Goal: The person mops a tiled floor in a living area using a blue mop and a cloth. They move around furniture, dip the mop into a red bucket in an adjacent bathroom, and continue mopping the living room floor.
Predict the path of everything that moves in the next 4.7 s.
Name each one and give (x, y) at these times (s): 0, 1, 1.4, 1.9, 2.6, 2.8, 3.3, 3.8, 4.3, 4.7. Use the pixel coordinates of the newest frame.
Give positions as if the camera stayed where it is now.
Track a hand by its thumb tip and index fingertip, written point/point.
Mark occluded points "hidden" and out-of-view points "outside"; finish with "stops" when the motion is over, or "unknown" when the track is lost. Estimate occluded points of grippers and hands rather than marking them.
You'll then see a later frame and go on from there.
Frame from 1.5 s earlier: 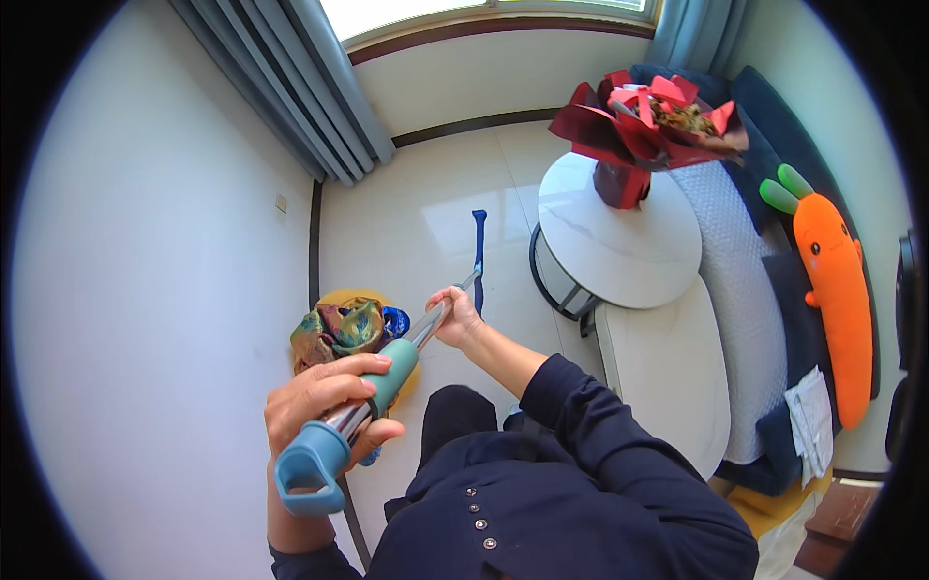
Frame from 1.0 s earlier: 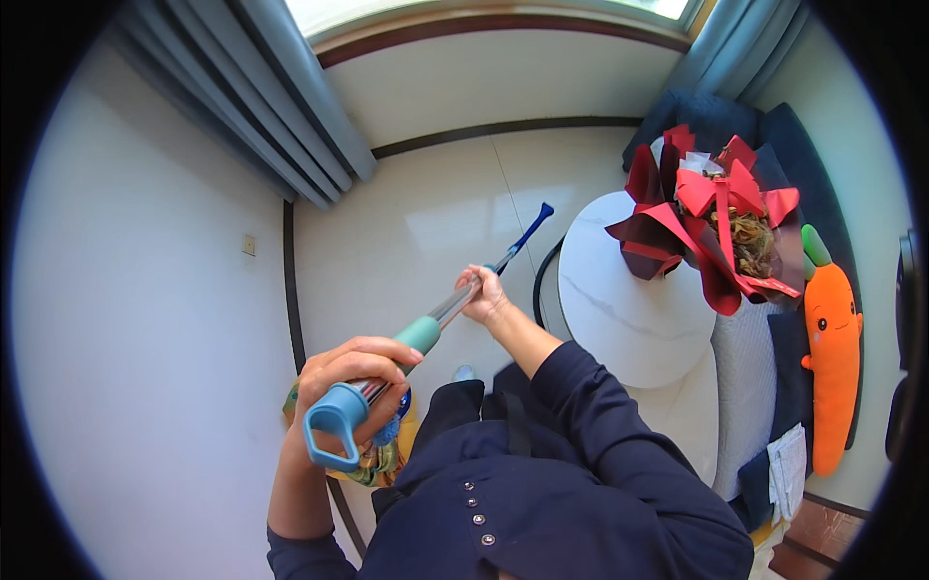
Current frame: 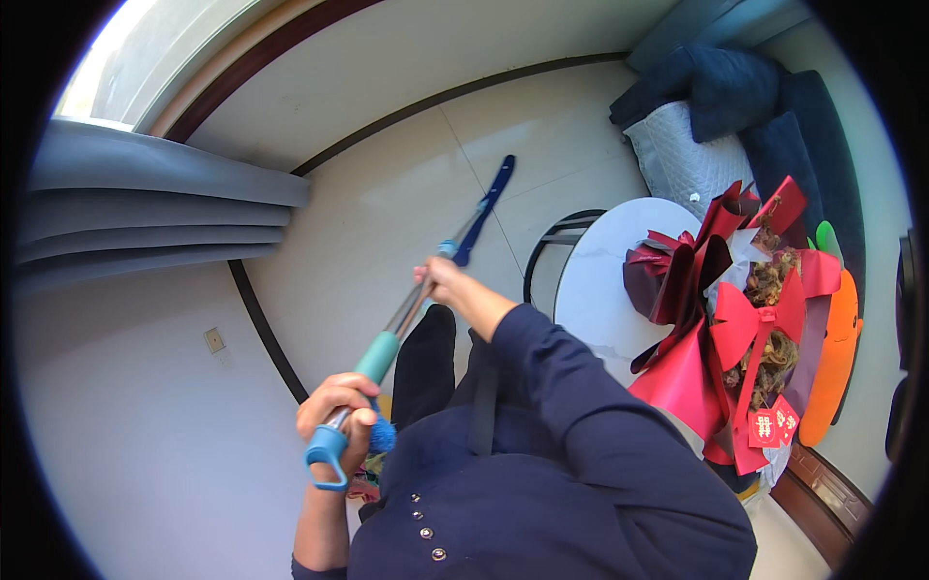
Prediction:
blue mop with metal handle: (422, 289) (537, 152) (519, 170) (436, 154) (531, 176) (495, 187) (396, 218) (436, 110) (551, 6) (602, 19)
blue cloth: (380, 434) (484, 145) (477, 183) (311, 269) (497, 243) (436, 270) (246, 361) (300, 180) outside outside
left hand: (382, 413)/(364, 408) (505, 128)/(475, 135) (486, 156)/(465, 169) (308, 250)/(290, 253) (500, 219)/(488, 220) (440, 240)/(428, 243) (256, 336)/(248, 337) (317, 151)/(301, 131) outside outside
right hand: (421, 266)/(420, 266) (542, 163)/(540, 166) (519, 178)/(516, 179) (417, 180)/(416, 184) (519, 177)/(529, 183) (483, 189)/(490, 194) (371, 231)/(371, 233) (451, 114)/(451, 118) (548, 41)/(548, 44) (610, 43)/(603, 47)

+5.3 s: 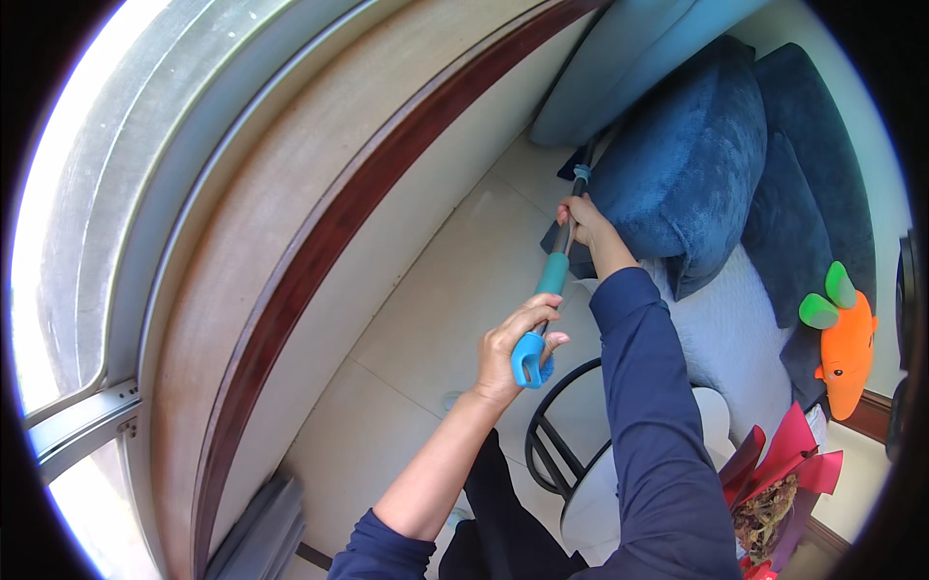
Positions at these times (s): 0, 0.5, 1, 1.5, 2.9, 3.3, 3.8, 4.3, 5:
blue mop with metal handle: (565, 239) (542, 288) (438, 477) outside outside outside outside outside outside
blue cloth: (521, 475) (549, 444) outside outside outside outside outside outside outside
left hand: (569, 336)/(555, 318) (552, 411)/(532, 400) outside outside outside outside outside outside outside
right hand: (561, 201)/(573, 196) (535, 249)/(560, 223) (436, 435)/(467, 398) outside/(409, 575) (365, 579)/(364, 579) outside outside outside outside

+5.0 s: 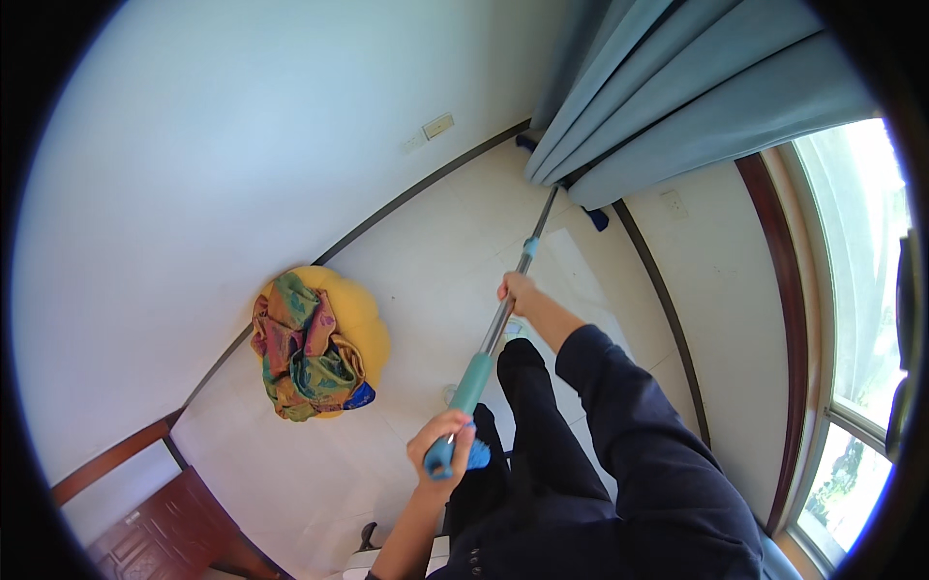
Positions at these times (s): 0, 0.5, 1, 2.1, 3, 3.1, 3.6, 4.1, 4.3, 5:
blue mop with metal handle: (507, 307) (460, 351) (502, 251) (392, 412) (397, 442) (402, 470) (362, 377) (420, 304) (468, 255) (399, 430)
blue cloth: (478, 454) (389, 544) (458, 355) outside outside outside (386, 561) (410, 486) (453, 404) (330, 568)
left hand: (462, 429)/(454, 432) (383, 527)/(369, 523) (456, 333)/(443, 329) outside outside outside (353, 561)/(353, 553) (376, 474)/(377, 467) (421, 386)/(423, 381) (308, 549)/(313, 548)
right hand: (500, 282)/(500, 287) (452, 352)/(455, 355) (515, 218)/(524, 223) (404, 398)/(407, 394) (410, 434)/(413, 432) (416, 444)/(418, 441) (370, 384)/(377, 382) (419, 306)/(426, 307) (461, 246)/(463, 250) (401, 405)/(404, 405)

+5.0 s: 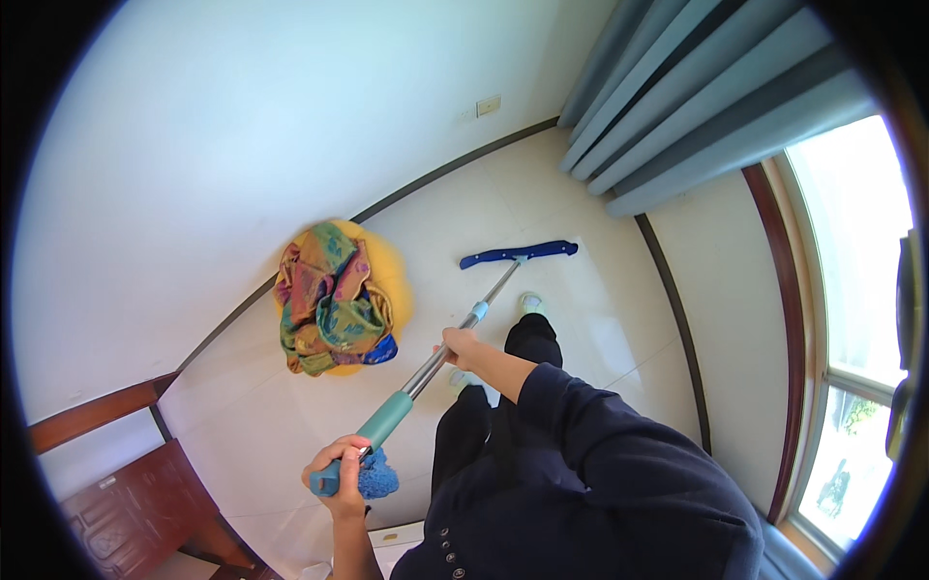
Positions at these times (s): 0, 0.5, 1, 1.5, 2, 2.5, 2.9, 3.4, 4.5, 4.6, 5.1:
blue mop with metal handle: (459, 333) (436, 338) (545, 284) (480, 345) (500, 251) (541, 291) (485, 291) (444, 252) (565, 320) (564, 328) (636, 352)
blue cloth: (377, 477) (358, 499) (470, 388) (330, 440) (426, 386) (421, 371) (335, 427) (390, 418) (441, 369) (432, 373) (573, 393)
left hand: (352, 451)/(359, 450) (326, 482)/(331, 478) (450, 360)/(454, 362) (305, 418)/(310, 415) (401, 358)/(404, 358) (396, 344)/(398, 342) (298, 408)/(297, 407) (338, 387)/(343, 384) (429, 329)/(428, 332) (419, 336)/(416, 335) (578, 362)/(579, 351)
right hand: (446, 332)/(447, 334) (423, 330)/(423, 341) (525, 274)/(521, 282) (451, 329)/(447, 335) (478, 248)/(476, 259) (492, 286)/(485, 293) (423, 296)/(428, 301) (417, 262)/(420, 269) (521, 308)/(516, 311) (519, 312)/(515, 316) (605, 330)/(600, 329)

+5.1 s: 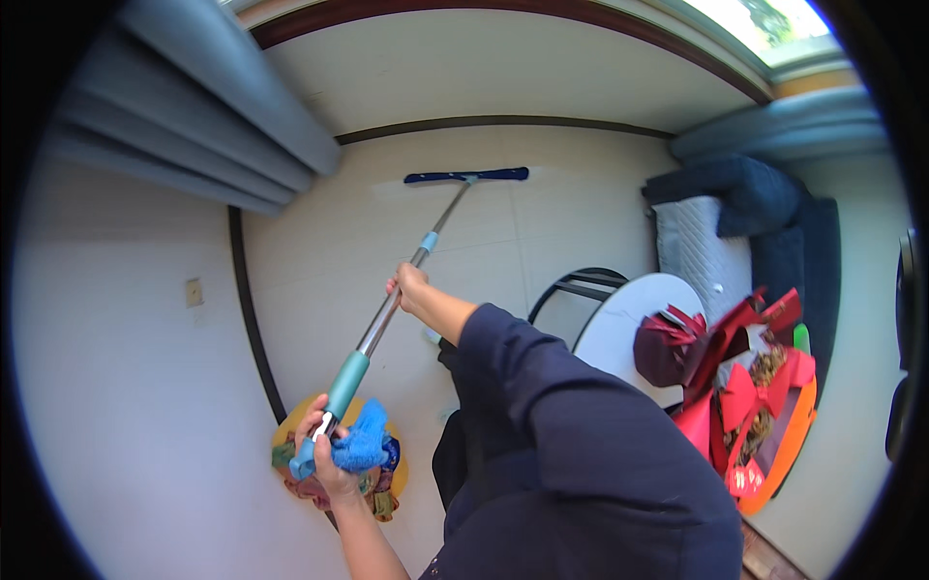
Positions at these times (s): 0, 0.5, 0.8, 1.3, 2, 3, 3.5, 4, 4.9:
blue mop with metal handle: (411, 273) (411, 398) (409, 503) (406, 503) (337, 484) (430, 530) (426, 549) (342, 498) (339, 486)
blue cloth: (364, 439) (392, 558) outside outside (358, 577) outside outside outside outside
left hand: (326, 436)/(324, 420) (373, 554)/(370, 552) outside outside (380, 577)/(375, 579) outside outside outside outside
right hand: (400, 272)/(400, 275) (399, 372)/(407, 375) (397, 477)/(407, 467) (398, 445)/(401, 443) (329, 431)/(332, 430) (433, 476)/(436, 476) (423, 509)/(427, 494) (341, 465)/(334, 437) (343, 454)/(341, 422)

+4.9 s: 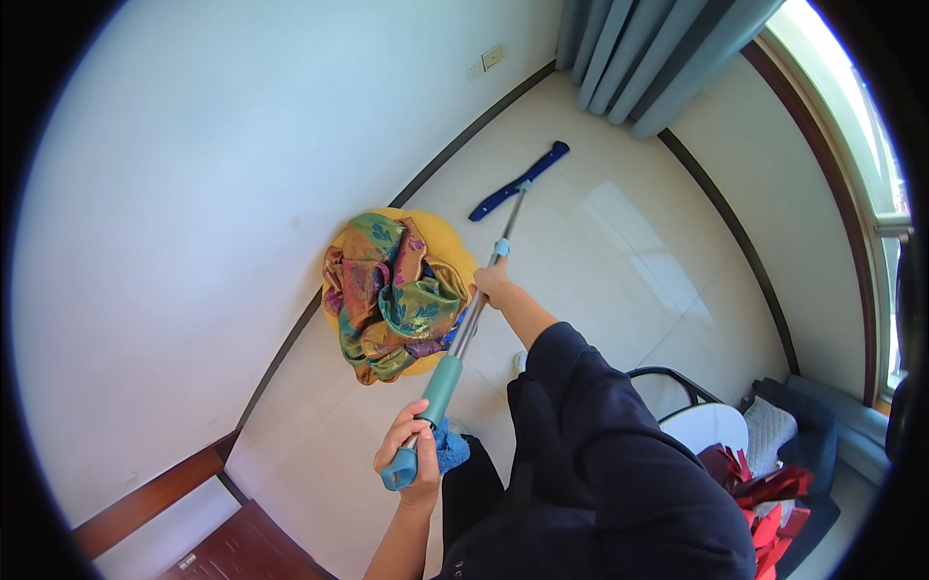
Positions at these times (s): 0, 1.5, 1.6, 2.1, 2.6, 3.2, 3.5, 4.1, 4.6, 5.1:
blue mop with metal handle: (486, 284) (418, 445) (420, 433) (424, 402) (439, 356) (443, 320) (436, 371) (397, 490) (398, 503) (451, 480)
blue cloth: (450, 448) (341, 568) (350, 567) (394, 558) (434, 525) (395, 468) (358, 512) (301, 561) outside (363, 568)
left hand: (427, 430)/(424, 424) (323, 555)/(319, 543) (328, 553)/(324, 541) (350, 541)/(355, 529) (385, 511)/(394, 495) (362, 441)/(365, 434) (342, 494)/(340, 484) (317, 577)/(317, 577) outside (360, 558)/(359, 557)
right hand: (480, 277)/(506, 257) (421, 413)/(453, 400) (418, 410)/(448, 393) (417, 402)/(441, 376) (431, 358)/(451, 330) (446, 288)/(466, 275) (441, 338)/(461, 324) (414, 444)/(426, 437) (395, 454)/(416, 449) (465, 430)/(480, 423)

